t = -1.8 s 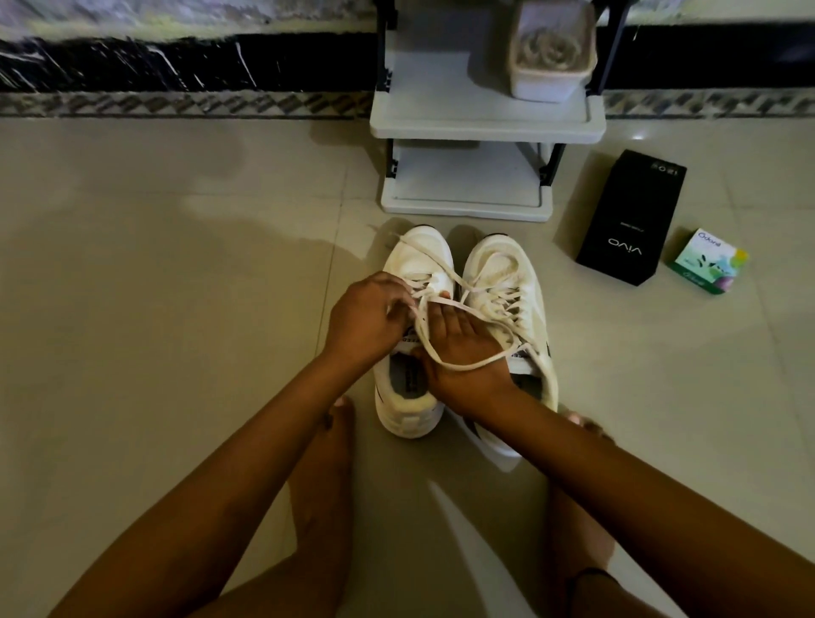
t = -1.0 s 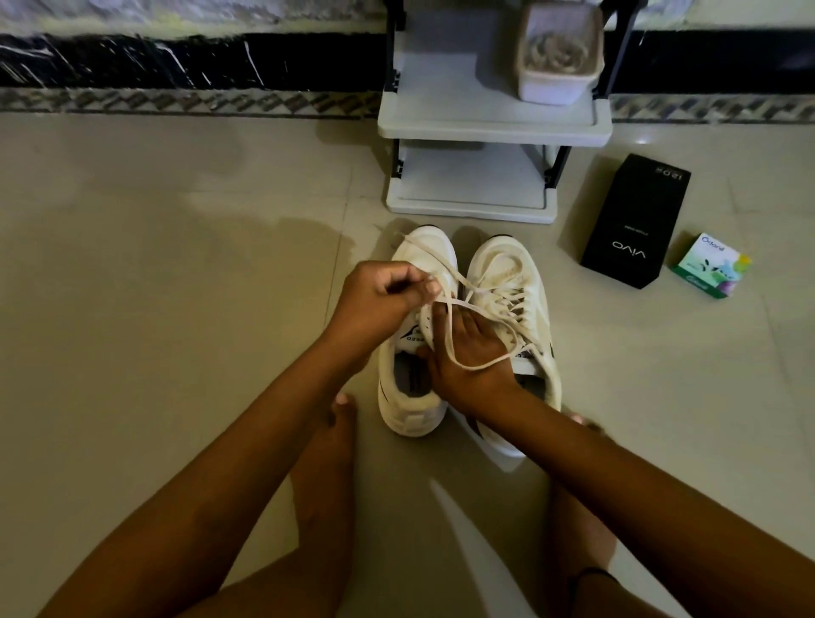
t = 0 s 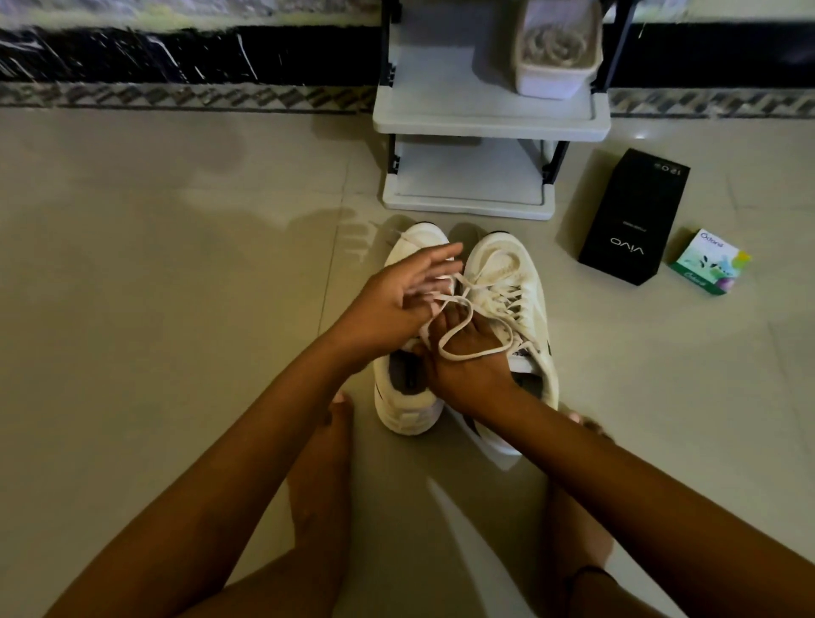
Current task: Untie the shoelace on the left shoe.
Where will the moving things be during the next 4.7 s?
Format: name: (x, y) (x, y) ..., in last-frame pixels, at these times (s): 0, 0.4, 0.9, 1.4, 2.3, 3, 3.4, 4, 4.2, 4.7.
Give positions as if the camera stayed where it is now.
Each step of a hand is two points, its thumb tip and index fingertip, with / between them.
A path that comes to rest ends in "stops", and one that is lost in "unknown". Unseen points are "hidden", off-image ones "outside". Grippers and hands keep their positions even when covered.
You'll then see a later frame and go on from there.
white shoelace: (443, 296) (432, 295) (428, 289) (413, 278) (407, 273) (406, 278) (408, 279) (413, 281) (403, 276) (410, 286)
left hand: (433, 308)/(461, 253) (406, 303)/(410, 296) (404, 262)/(410, 266) (398, 310)/(400, 267) (420, 350)/(407, 298) (422, 339)/(408, 307) (420, 341)/(403, 297) stops
right hand: (416, 338)/(436, 320) (418, 344)/(437, 320) (414, 339)/(437, 302) (429, 270)/(438, 244) (402, 289)/(407, 299) (399, 307)/(404, 290) (406, 282)/(408, 292) (419, 293)/(427, 288) (394, 276)/(391, 285) (422, 297)/(423, 292)

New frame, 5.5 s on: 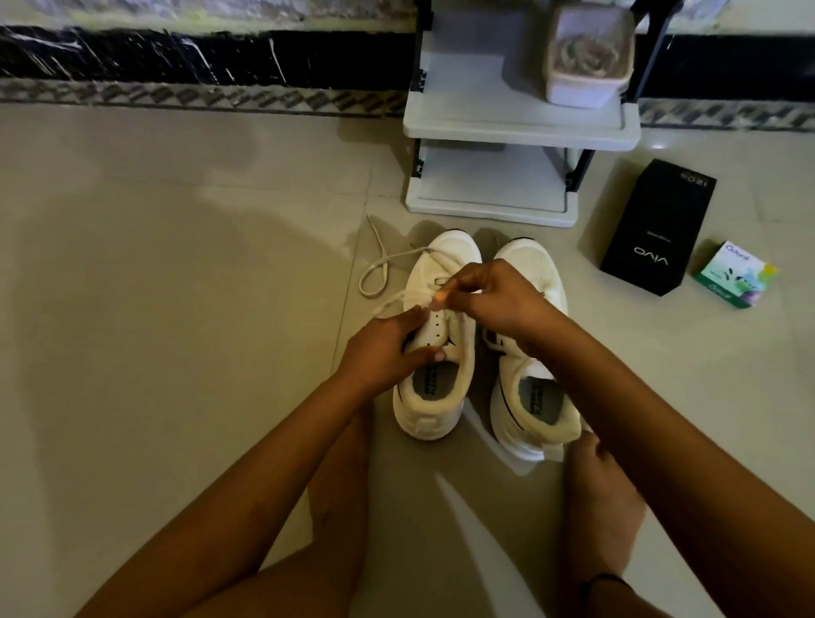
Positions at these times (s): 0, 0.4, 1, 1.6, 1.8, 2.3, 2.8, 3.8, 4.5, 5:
white shoelace: (434, 288) (438, 292) (442, 291) (441, 290) (439, 289) (436, 290) (411, 249) (443, 279) (445, 283) (448, 285)
left hand: (446, 347)/(431, 305) (446, 347)/(434, 305) (448, 345)/(433, 306) (449, 346)/(435, 303) (445, 346)/(428, 299) (445, 348)/(425, 299) (445, 347)/(427, 302) (431, 314)/(438, 288) (438, 294)/(439, 294) (447, 297)/(445, 293)
right hand: (434, 296)/(427, 298) (449, 306)/(452, 289) (449, 312)/(450, 294) (449, 312)/(451, 288) (447, 302)/(450, 292) (447, 316)/(447, 293) (464, 187)/(450, 173) (438, 341)/(465, 292) (431, 344)/(461, 293) (429, 339)/(462, 294)

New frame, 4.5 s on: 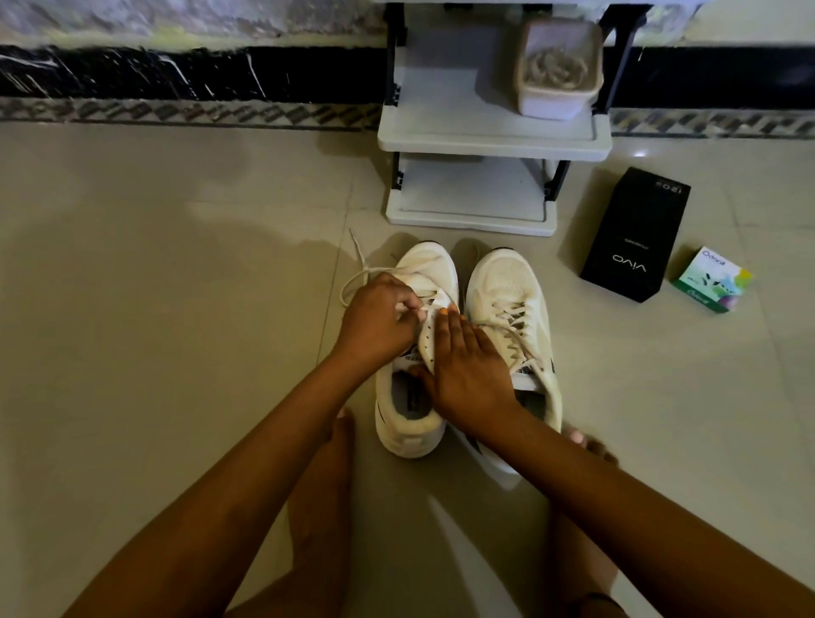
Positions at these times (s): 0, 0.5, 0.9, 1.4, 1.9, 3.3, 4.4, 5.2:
white shoelace: (424, 296) (427, 298) (425, 300) (426, 302) (431, 305) (436, 310) (434, 303) (433, 305)
right hand: (411, 358)/(441, 305) (408, 353)/(442, 306) (406, 352)/(442, 305) (410, 362)/(446, 331) (410, 360)/(437, 304) (413, 356)/(448, 324) stops

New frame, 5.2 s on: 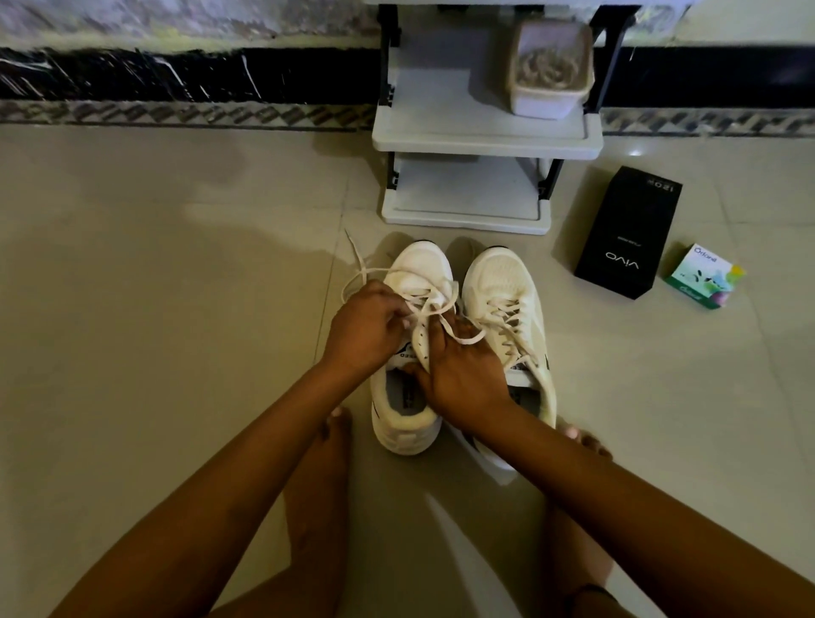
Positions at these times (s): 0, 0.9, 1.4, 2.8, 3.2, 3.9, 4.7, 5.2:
white shoelace: (428, 303) (427, 295) (430, 299) (386, 265) (406, 290) (408, 294) (406, 295) (393, 288)
left hand: (406, 316)/(409, 310) (415, 305)/(419, 300) (405, 308)/(415, 306) (421, 363)/(413, 310) stops
right hand: (408, 356)/(442, 316) (411, 362)/(446, 320) (409, 366)/(442, 324) (398, 305)/(415, 297) (408, 318)/(421, 294) (419, 302)/(429, 290) (409, 311)/(416, 301) (395, 282)/(404, 278)

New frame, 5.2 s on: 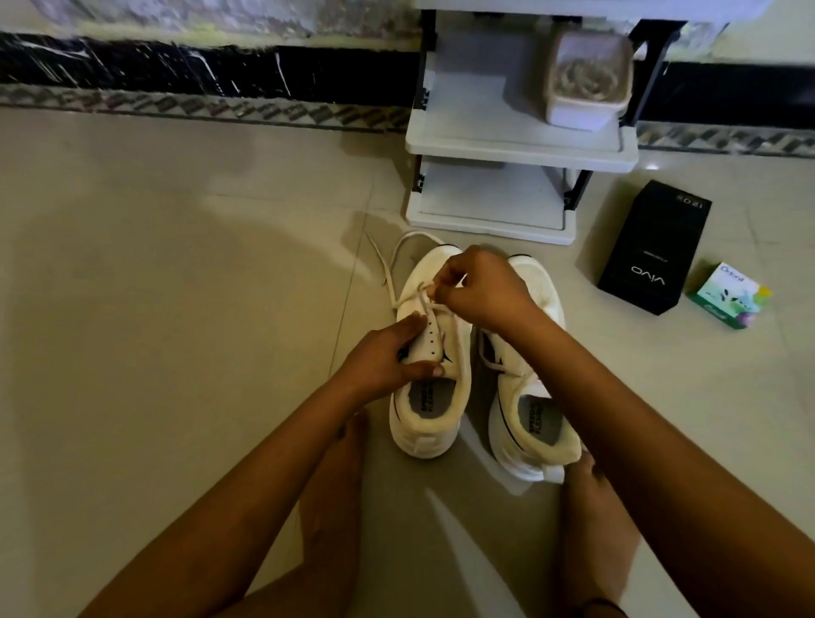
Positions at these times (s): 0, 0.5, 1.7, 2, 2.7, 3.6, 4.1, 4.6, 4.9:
white shoelace: (420, 291) (413, 287) (419, 296) (428, 301) (416, 307) (417, 308) (422, 298) (409, 278) (410, 282)
right hand: (423, 285)/(431, 282) (423, 292)/(427, 296) (443, 309)/(447, 306) (438, 327)/(436, 304) (448, 330)/(448, 301) (448, 309)/(456, 303) (436, 321)/(444, 289) (443, 306)/(448, 287) (419, 309)/(429, 300)

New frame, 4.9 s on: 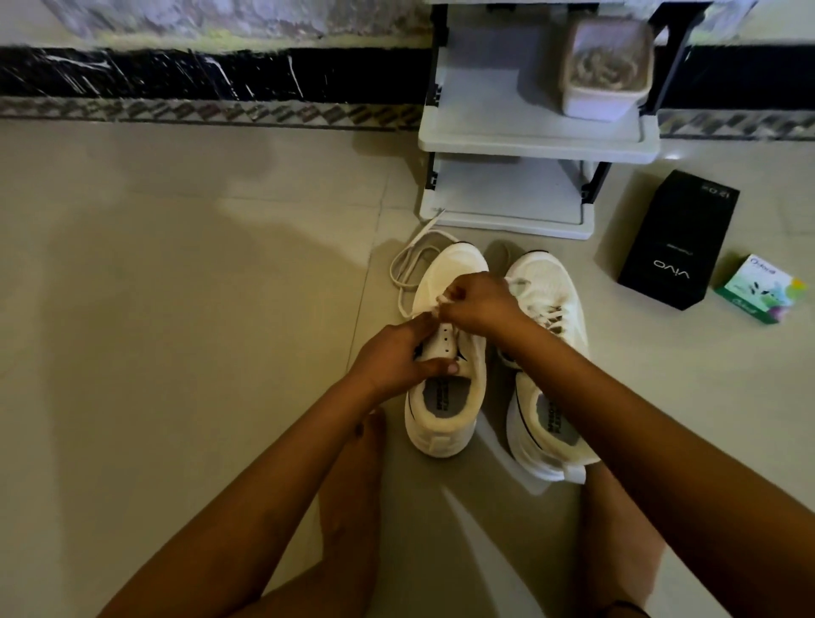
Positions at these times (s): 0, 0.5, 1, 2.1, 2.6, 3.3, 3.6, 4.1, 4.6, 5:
white shoelace: (424, 280) (420, 280) (423, 283) (428, 281) (426, 291) (425, 298) (422, 288) (428, 305) (422, 307) (418, 288)
right hand: (434, 308)/(444, 298) (433, 290)/(441, 303) (454, 311)/(464, 296) (467, 294)/(467, 292) (453, 323)/(461, 301) (454, 327)/(463, 304) (444, 299)/(447, 302) (465, 309)/(467, 305) (455, 321)/(465, 293) (450, 288)/(450, 297)

